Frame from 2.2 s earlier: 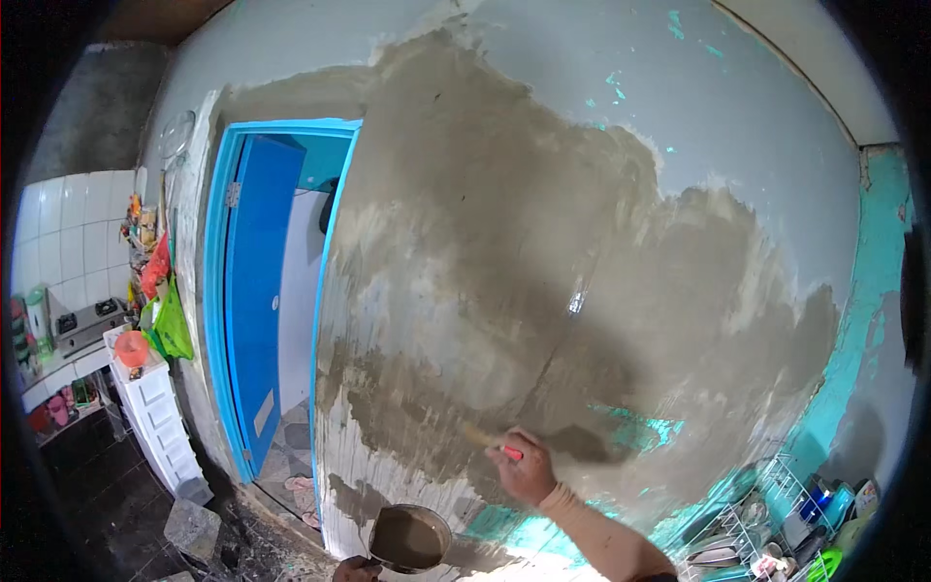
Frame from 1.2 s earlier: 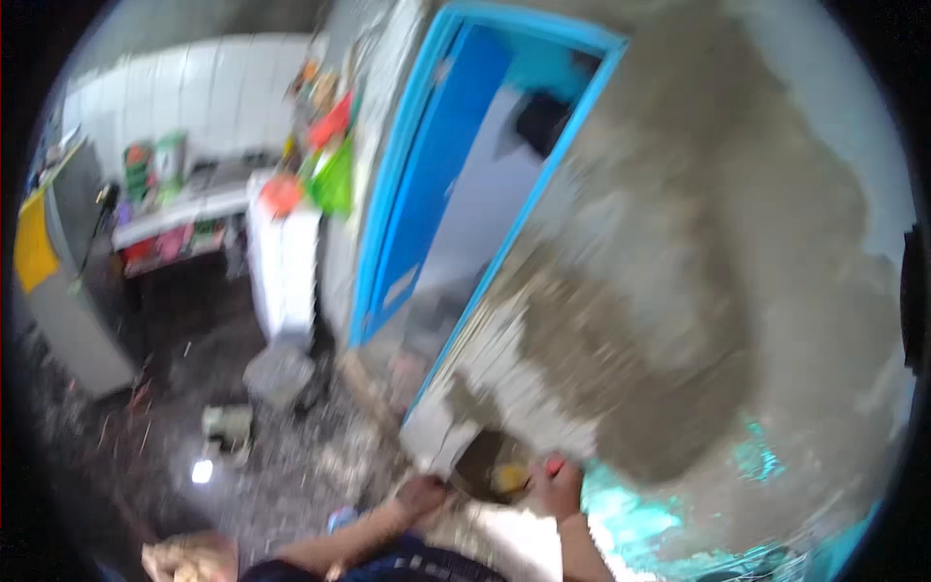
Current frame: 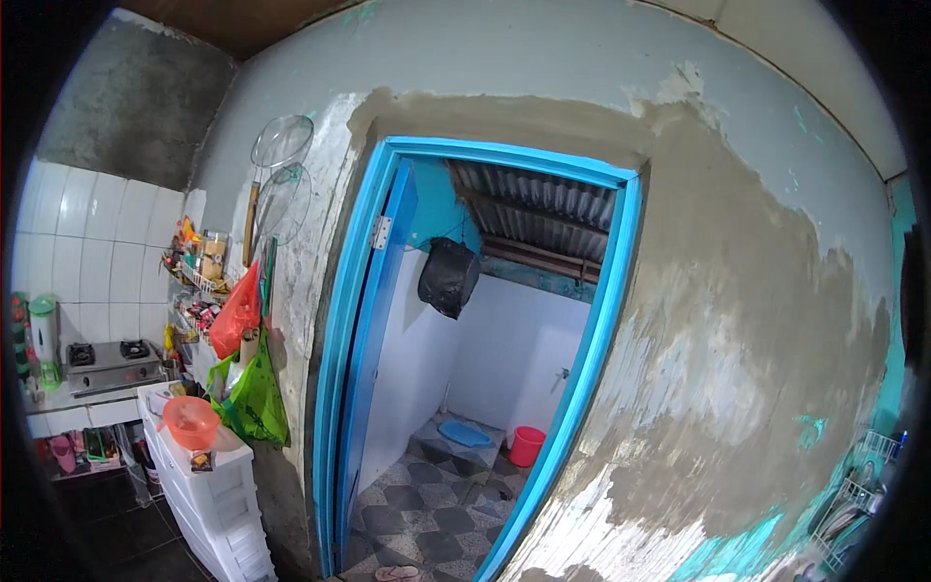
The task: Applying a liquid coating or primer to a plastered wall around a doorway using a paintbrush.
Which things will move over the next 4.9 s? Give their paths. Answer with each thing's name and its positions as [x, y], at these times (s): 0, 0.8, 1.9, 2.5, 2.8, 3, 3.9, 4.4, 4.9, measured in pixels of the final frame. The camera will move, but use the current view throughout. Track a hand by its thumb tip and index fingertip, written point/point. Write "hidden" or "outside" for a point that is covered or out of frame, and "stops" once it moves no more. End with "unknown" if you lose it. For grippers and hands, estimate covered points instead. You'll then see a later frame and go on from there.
paintbrush with yellow ferrule and red-tipped handle: hidden [432, 516] [328, 485] [270, 478] [232, 455] [239, 428] [331, 239] [361, 195] [372, 189]
metal saucepan with black handle: hidden [401, 523] [303, 485] [246, 472] [212, 448] [219, 425] [287, 271] [327, 223] [334, 210]
left hand: outside [374, 559]/[375, 553] [289, 523]/[291, 527] [227, 511]/[231, 515] [190, 483]/[197, 489] [171, 448]/[179, 456] [234, 279]/[232, 290] [280, 229]/[282, 237] [291, 214]/[289, 222]
right hand: outside [444, 502]/[442, 504] [323, 480]/[336, 492] [259, 475]/[262, 480] [220, 457]/[228, 460] [208, 422]/[218, 427] [347, 236]/[344, 239] [378, 190]/[376, 193] [391, 184]/[388, 186]

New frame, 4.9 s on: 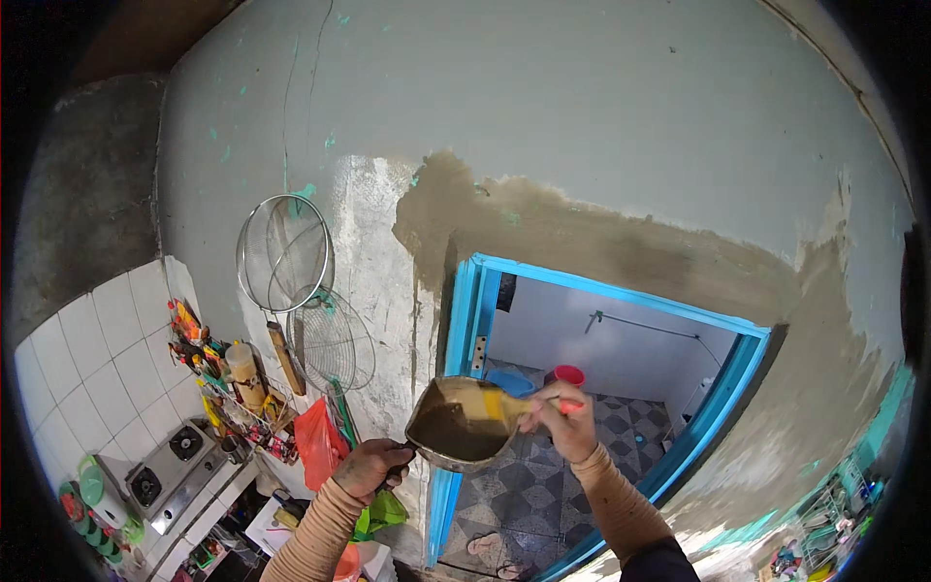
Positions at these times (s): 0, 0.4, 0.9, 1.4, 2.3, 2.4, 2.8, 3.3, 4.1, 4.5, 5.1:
paintbrush with yellow ferrule and red-tipped handle: [515, 406] [511, 282] [508, 267] [497, 279] [501, 269] [531, 281] [559, 294] [571, 308] [594, 281] [610, 267] [579, 255]
metal saucepan with black handle: [460, 423] [452, 420] [433, 434] [427, 442] [437, 449] [438, 454] [445, 455] [448, 459] [439, 466] [446, 475] [445, 475]
left hand: [409, 453]/[409, 460] [400, 450]/[401, 460] [386, 466]/[389, 475] [381, 476]/[383, 483] [392, 485]/[392, 495] [393, 487]/[392, 496] [397, 488]/[397, 499] [397, 492]/[398, 501] [384, 503]/[388, 511] [391, 508]/[391, 516] [391, 509]/[390, 518]
right hand: [542, 399]/[538, 401] [524, 297]/[527, 292] [516, 287]/[519, 283] [509, 299]/[512, 291] [516, 289]/[516, 288] [525, 299]/[526, 295] [549, 315]/[549, 308] [580, 323]/[581, 318] [598, 302]/[599, 302] [614, 278]/[612, 276] [597, 262]/[595, 260]

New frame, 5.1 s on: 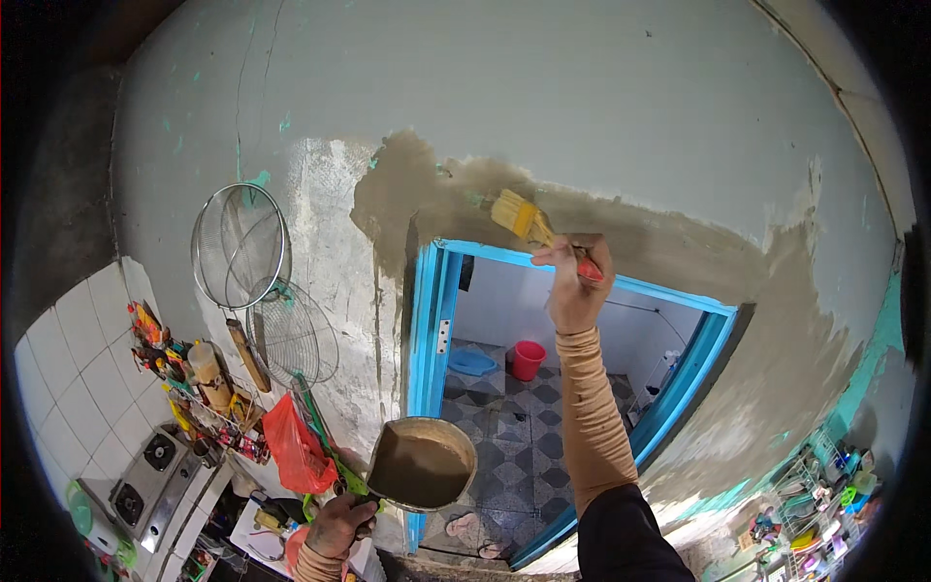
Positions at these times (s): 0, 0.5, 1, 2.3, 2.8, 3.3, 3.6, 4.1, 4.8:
paintbrush with yellow ferrule and red-tipped handle: [545, 236] [593, 242] [654, 267] [478, 204] [464, 196] [447, 229] [447, 231] [534, 247] [531, 430]
metal saucepan with black handle: [420, 464] [432, 469] [438, 469] [411, 467] [415, 466] [426, 468] [427, 469] [429, 466] [493, 454]
left hand: [371, 505]/[371, 514] [381, 506]/[381, 512] [384, 504]/[386, 512] [367, 505]/[367, 515] [370, 500]/[369, 510] [380, 501]/[377, 512] [379, 504]/[378, 515] [379, 500]/[380, 509] [437, 481]/[433, 490]
right hand: [564, 243]/[563, 241] [609, 253]/[607, 250] [662, 278]/[659, 272] [476, 200]/[483, 211] [477, 196]/[487, 212] [462, 242]/[464, 240] [472, 247]/[473, 243] [544, 259]/[547, 257] [532, 418]/[540, 423]

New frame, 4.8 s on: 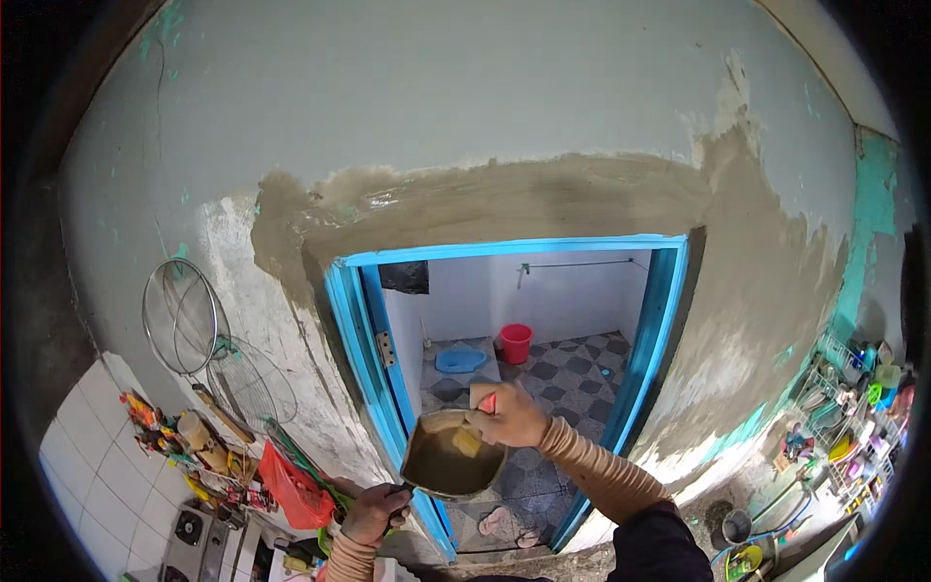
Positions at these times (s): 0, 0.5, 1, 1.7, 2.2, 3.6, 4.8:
paintbrush with yellow ferrule and red-tipped handle: [476, 423] [550, 411] [577, 413] [578, 235] [610, 214] [677, 229] [683, 224]
metal saucepan with black handle: [454, 454] [501, 446] [519, 423] [502, 351] [509, 342] [476, 401] [493, 453]
left hand: [404, 492]/[404, 501] [453, 480]/[449, 490] [468, 457]/[466, 467] [443, 377]/[439, 390] [449, 366]/[446, 379] [415, 432]/[416, 443] [440, 486]/[443, 492]
right hand: [474, 411]/[484, 415] [550, 408]/[556, 412] [591, 397]/[595, 402] [604, 234]/[605, 241] [642, 218]/[638, 222] [695, 243]/[686, 243] [712, 232]/[708, 235]

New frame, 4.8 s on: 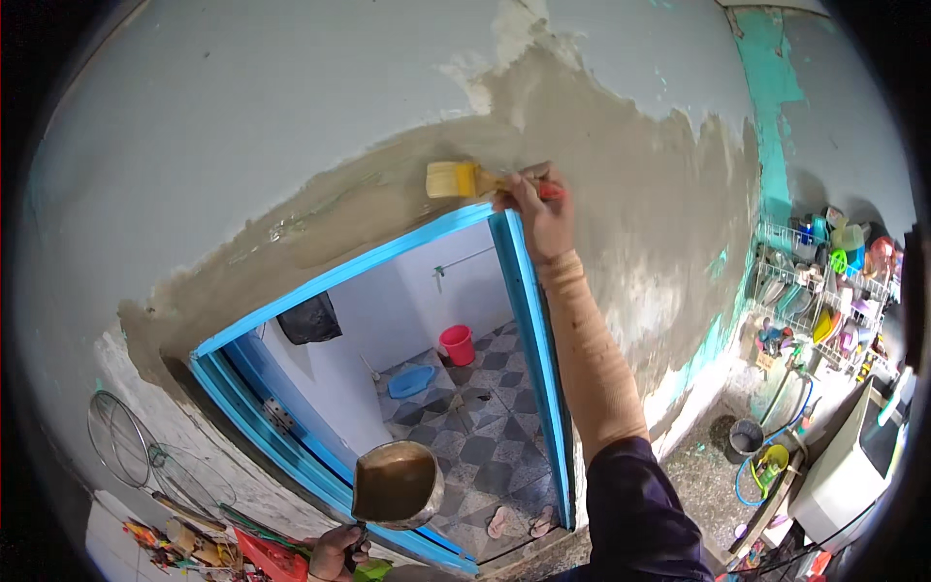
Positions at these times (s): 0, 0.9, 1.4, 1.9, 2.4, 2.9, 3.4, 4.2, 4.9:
paintbrush with yellow ferrule and red-tipped handle: [493, 183] [509, 166] [436, 219] [260, 294] [537, 195] [226, 351] [394, 249] [203, 375] [278, 323]
metal saucepan with black handle: [397, 485] [415, 480] [411, 481] [413, 493] [405, 497] [389, 518] [391, 519] [379, 535] [377, 539]
left hand: [354, 529]/[362, 533] [370, 525]/[377, 531] [374, 525]/[379, 533] [375, 534]/[379, 542] [373, 535]/[377, 544] [366, 551]/[370, 557] [362, 552]/[368, 561] [359, 570]/[364, 576] [354, 572]/[359, 581]
right hand: [533, 177]/[531, 182] [556, 159]/[557, 166] [432, 246]/[426, 231] [266, 302]/[266, 303] [538, 199]/[538, 199] [233, 370]/[228, 367] [415, 259]/[413, 254] [219, 391]/[215, 388] [283, 336]/[284, 333]

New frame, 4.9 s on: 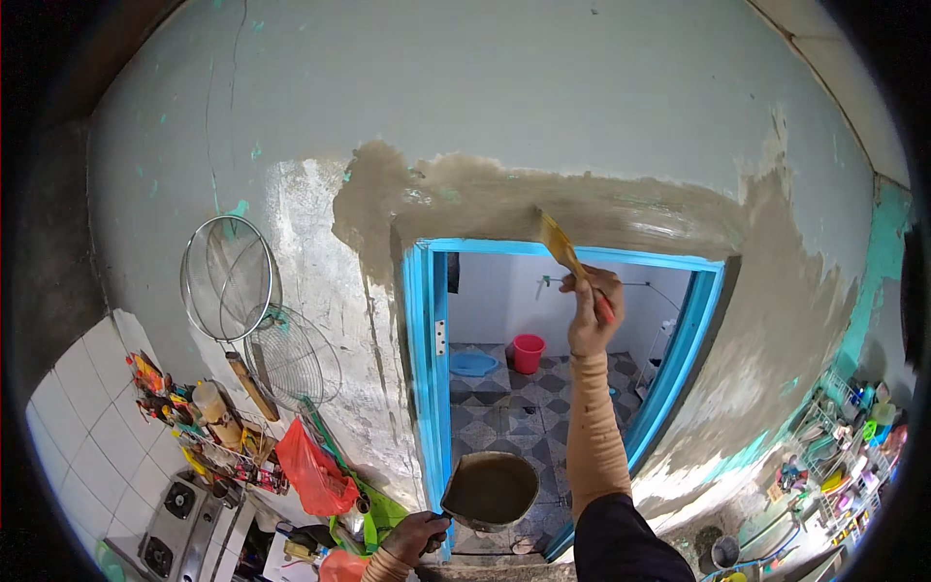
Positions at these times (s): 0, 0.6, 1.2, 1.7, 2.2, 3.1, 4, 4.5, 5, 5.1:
paintbrush with yellow ferrule and red-tipped handle: [576, 266] [488, 246] [562, 239] [612, 246] [566, 238] [494, 244] [726, 260] [700, 226] [719, 248] [749, 270]
metal saucepan with black handle: [489, 492] [498, 491] [461, 497] [449, 502] [462, 493] [465, 492] [499, 488] [533, 482] [552, 484] [552, 484]
left hand: [446, 518]/[443, 529] [457, 518]/[455, 529] [429, 530]/[430, 540] [417, 535]/[417, 541] [420, 525]/[420, 534] [427, 526]/[426, 536] [457, 517]/[453, 526] [492, 509]/[489, 521] [507, 513]/[504, 520] [508, 513]/[505, 521]
right hand: [577, 279]/[575, 277] [532, 256]/[529, 256] [579, 250]/[576, 246] [616, 256]/[612, 253] [587, 245]/[582, 244] [514, 255]/[511, 254] [737, 268]/[732, 267] [709, 228]/[708, 229] [734, 257]/[731, 259] [752, 270]/[750, 275]

